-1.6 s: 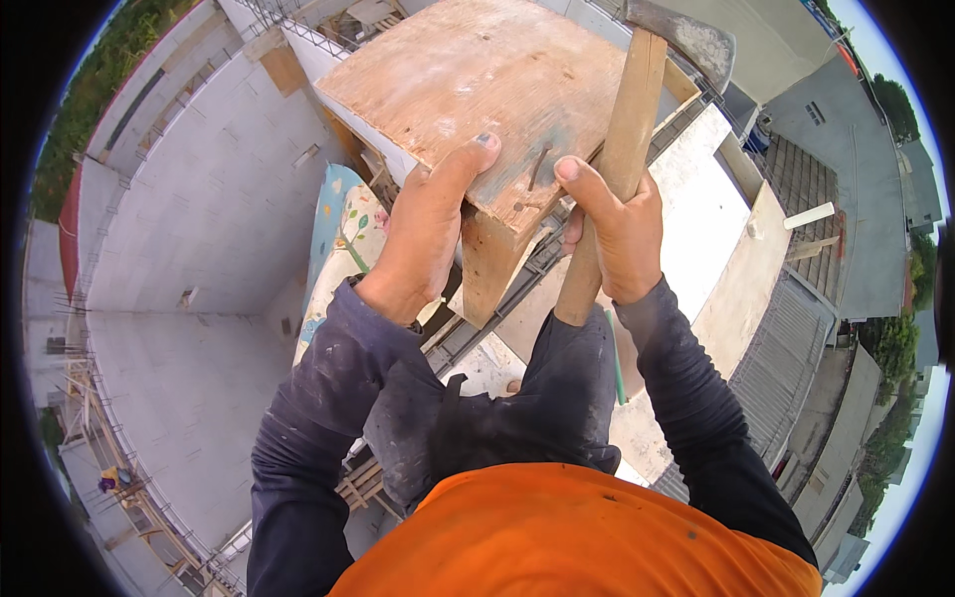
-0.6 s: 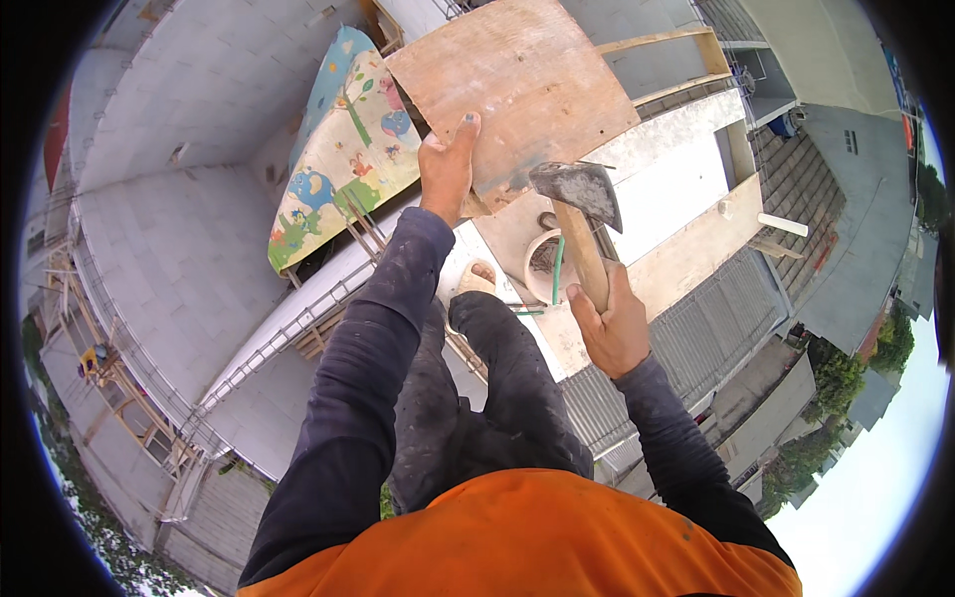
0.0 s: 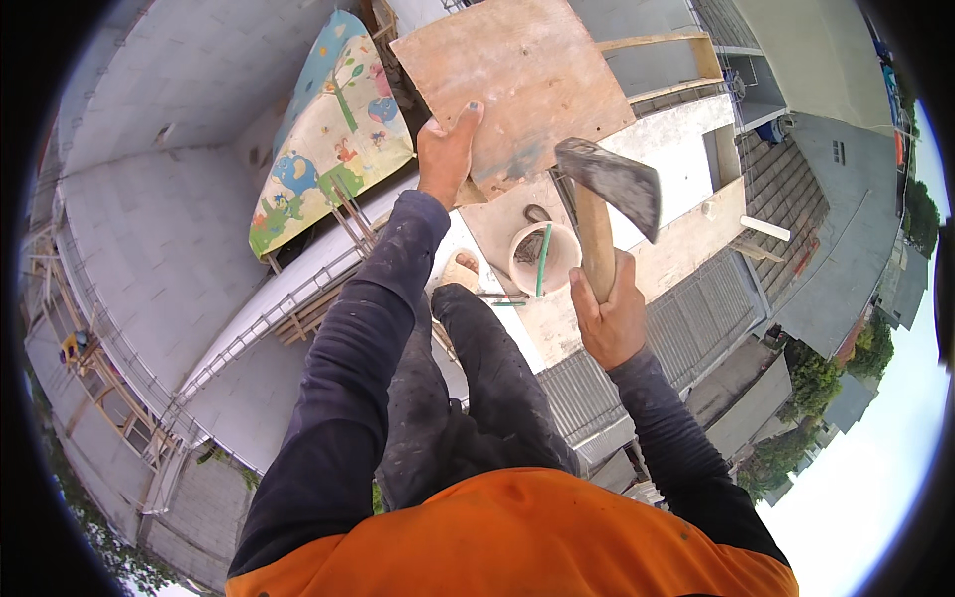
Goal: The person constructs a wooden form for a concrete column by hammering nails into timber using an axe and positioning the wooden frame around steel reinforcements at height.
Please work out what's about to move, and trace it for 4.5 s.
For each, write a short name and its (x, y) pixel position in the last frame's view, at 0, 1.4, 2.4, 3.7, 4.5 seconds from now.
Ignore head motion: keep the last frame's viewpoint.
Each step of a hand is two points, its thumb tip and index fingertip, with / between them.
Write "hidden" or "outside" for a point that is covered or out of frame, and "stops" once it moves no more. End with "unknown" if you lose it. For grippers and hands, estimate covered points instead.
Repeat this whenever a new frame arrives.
axe with wooden handle: (597, 221) (581, 190) (544, 238) (812, 277) (538, 245)
wooden formwork frame with plywood end panels: (512, 97) (502, 102) (515, 109) (507, 119) (518, 117)
left hand: (476, 105)/(473, 108) (477, 122)/(476, 121) (474, 120)/(473, 116) (471, 126)/(461, 119) (483, 127)/(475, 119)
right hand: (580, 275)/(603, 255) (587, 269)/(613, 250) (547, 292)/(568, 277) (659, 288)/(662, 271) (546, 294)/(564, 285)

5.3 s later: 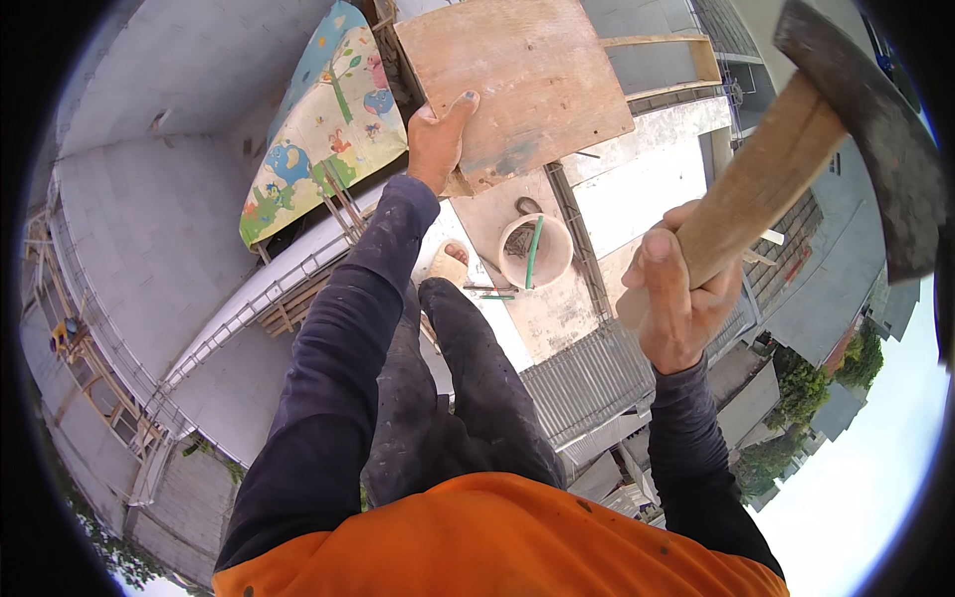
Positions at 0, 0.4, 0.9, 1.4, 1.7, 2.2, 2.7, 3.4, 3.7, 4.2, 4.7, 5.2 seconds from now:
axe with wooden handle: (783, 161) (571, 175) (641, 180) (583, 247) (567, 301) (539, 294) (515, 240) (489, 230) (487, 228) (496, 222) stops
wooden formwork frame with plywood end panels: (512, 93) (504, 91) (506, 91) (491, 97) (423, 127) (357, 125) (375, 99) (379, 119) (394, 89) (417, 81) (423, 88) (445, 87)
left hand: (473, 97)/(466, 94) (481, 108)/(480, 109) (474, 99)/(474, 105) (434, 98)/(437, 101) (351, 127)/(365, 121) (288, 146)/(302, 134) (295, 110)/(310, 98) (329, 51)/(356, 42) (358, 24)/(382, 7) (391, 8)/(417, 11) (396, 11)/(423, 5) (396, 89)/(393, 48)
right hand: (640, 242)/(655, 224) (566, 253)/(588, 250) (566, 262)/(586, 255) (559, 298)/(576, 286) (550, 347)/(564, 331) (532, 338)/(547, 322) (500, 257)/(515, 246) (473, 265)/(492, 257) (474, 261)/(493, 254) (480, 252)/(497, 245) (448, 180)/(466, 140) (418, 101)/(433, 70)

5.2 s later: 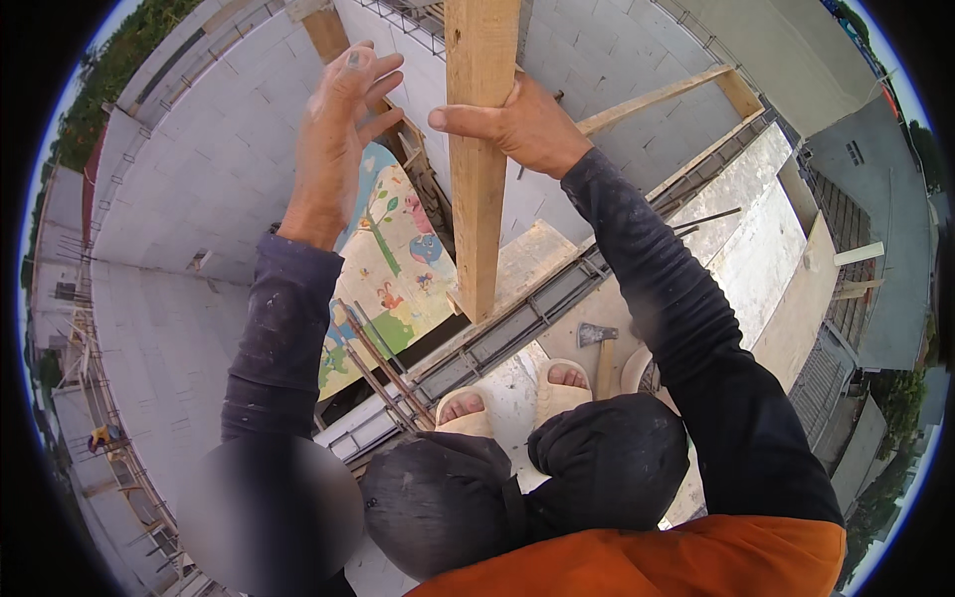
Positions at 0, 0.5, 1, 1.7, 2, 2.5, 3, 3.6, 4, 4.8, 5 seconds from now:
wooden formwork frame with plywood end panels: (480, 104) (420, 127) (451, 125) (439, 153) (441, 160) (440, 135) (456, 121) (428, 143) (424, 142) (437, 147) (439, 147)
left hand: (373, 68)/(373, 49) (389, 217)/(362, 186) (367, 245)/(356, 225) (335, 246)/(331, 225) (349, 241)/(339, 217) (339, 204)/(329, 187) (327, 183)/(319, 163) (337, 204)/(330, 187) (337, 200)/(332, 185) stops
right hand: (433, 124)/(453, 93) (449, 20)/(445, 54) (601, 105)/(621, 64) (592, 157)/(606, 130) (601, 161)/(609, 132) (601, 163)/(609, 142) (590, 160)/(599, 139) (576, 173)/(590, 140) (574, 161)/(586, 131) (565, 180)/(579, 154) (568, 173)/(575, 152)

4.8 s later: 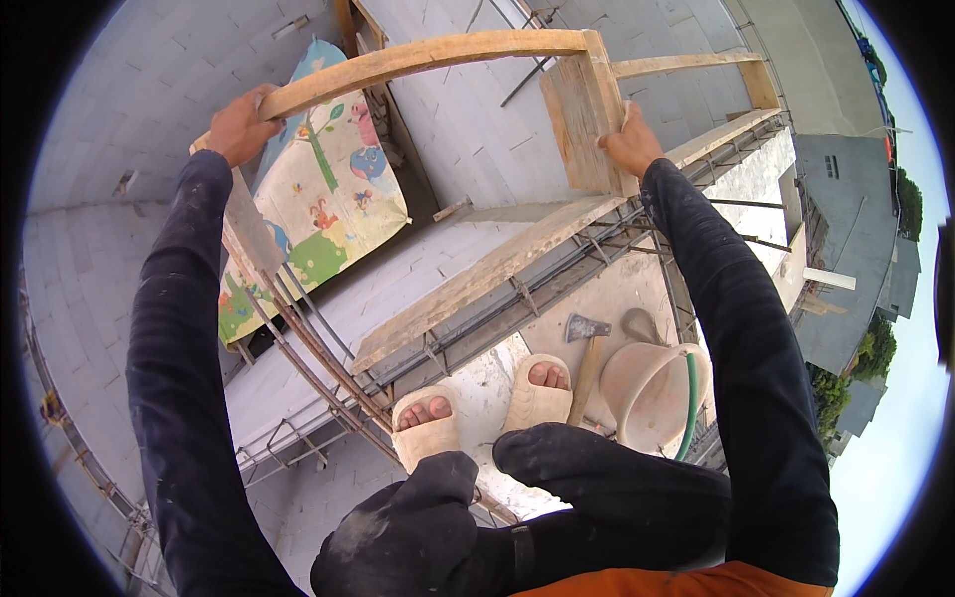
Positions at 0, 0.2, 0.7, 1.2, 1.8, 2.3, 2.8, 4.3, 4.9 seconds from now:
wooden formwork frame with plywood end panels: (440, 51) (440, 51) (403, 54) (407, 58) (398, 51) (391, 76) (385, 81) (435, 99) (448, 113)
left hand: (276, 121)/(275, 92) (285, 114)/(280, 85) (265, 132)/(218, 109) (251, 190)/(238, 203) (261, 186)/(251, 201) (271, 231)/(252, 238) (271, 238)/(255, 244) (301, 196)/(289, 161) (302, 209)/(296, 182)
right hand: (601, 134)/(622, 106) (604, 125)/(617, 101) (607, 121)/(620, 104) (603, 105)/(618, 87) (601, 97)/(623, 79) (604, 99)/(626, 76) (606, 110)/(621, 86) (600, 139)/(614, 111) (595, 157)/(613, 123)

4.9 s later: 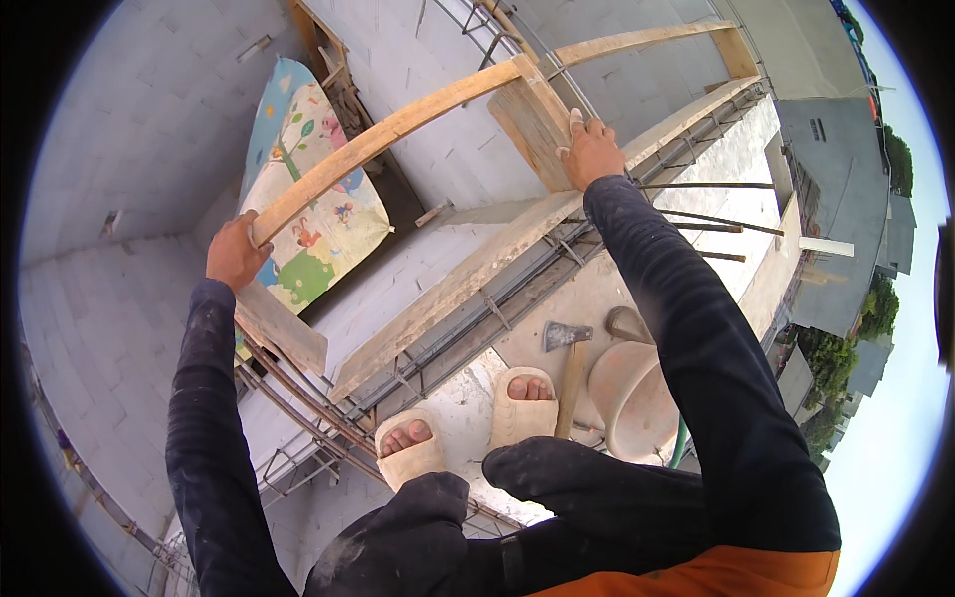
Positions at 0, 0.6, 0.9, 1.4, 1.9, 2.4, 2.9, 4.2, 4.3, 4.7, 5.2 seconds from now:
wooden formwork frame with plywood end panels: (395, 128) (390, 142) (391, 144) (394, 141) (389, 146) (383, 149) (363, 165) (368, 183) (368, 189) (372, 195) (372, 157)
left hand: (265, 246)/(257, 219) (274, 250)/(265, 216) (277, 252)/(268, 218) (278, 252)/(270, 219) (280, 249)/(271, 218) (277, 249)/(269, 216) (273, 261)/(262, 227) (283, 253)/(275, 216) (276, 255)/(267, 218) (279, 249)/(270, 216) (299, 244)/(282, 228)
right hand: (562, 151)/(578, 112) (562, 146)/(592, 121) (563, 149)/(589, 118) (563, 148)/(586, 125) (562, 150)/(586, 131) (528, 102)/(537, 85) (540, 132)/(534, 103) (295, 367)/(324, 341) (294, 368)/(323, 346) (300, 370)/(329, 346) (302, 368)/(331, 343)

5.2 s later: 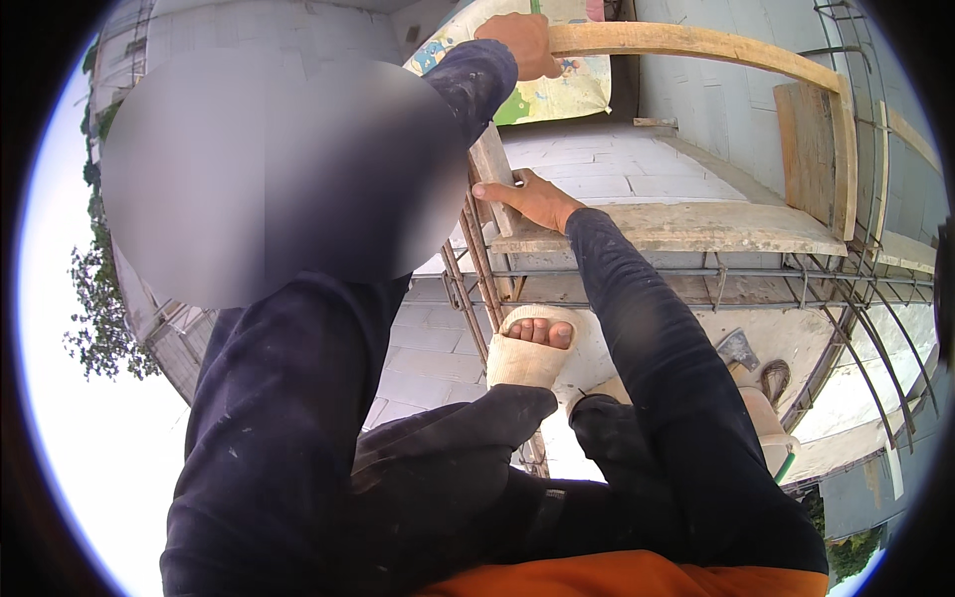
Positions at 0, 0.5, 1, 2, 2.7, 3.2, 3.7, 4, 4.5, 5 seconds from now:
wooden formwork frame with plywood end panels: (686, 42) (653, 46) (668, 45) (657, 46) (683, 42) (691, 43) (663, 43) (662, 44) (645, 41) (646, 44)
left hand: (552, 68)/(536, 42) (547, 64)/(543, 51) (562, 49)/(542, 33) (460, 146)/(485, 147) (444, 98)/(410, 73) (461, 93)/(440, 76) (472, 93)/(441, 79) (481, 93)/(450, 80) (475, 89)/(451, 88) (474, 98)/(445, 89)
right hand: (478, 195)/(516, 184) (514, 192)/(535, 166) (643, 63)/(630, 32) (643, 71)/(634, 37) (597, 50)/(588, 31) (608, 48)/(597, 26) (627, 56)/(607, 25) (635, 59)/(616, 29) (592, 61)/(595, 5) (470, 188)/(508, 153)

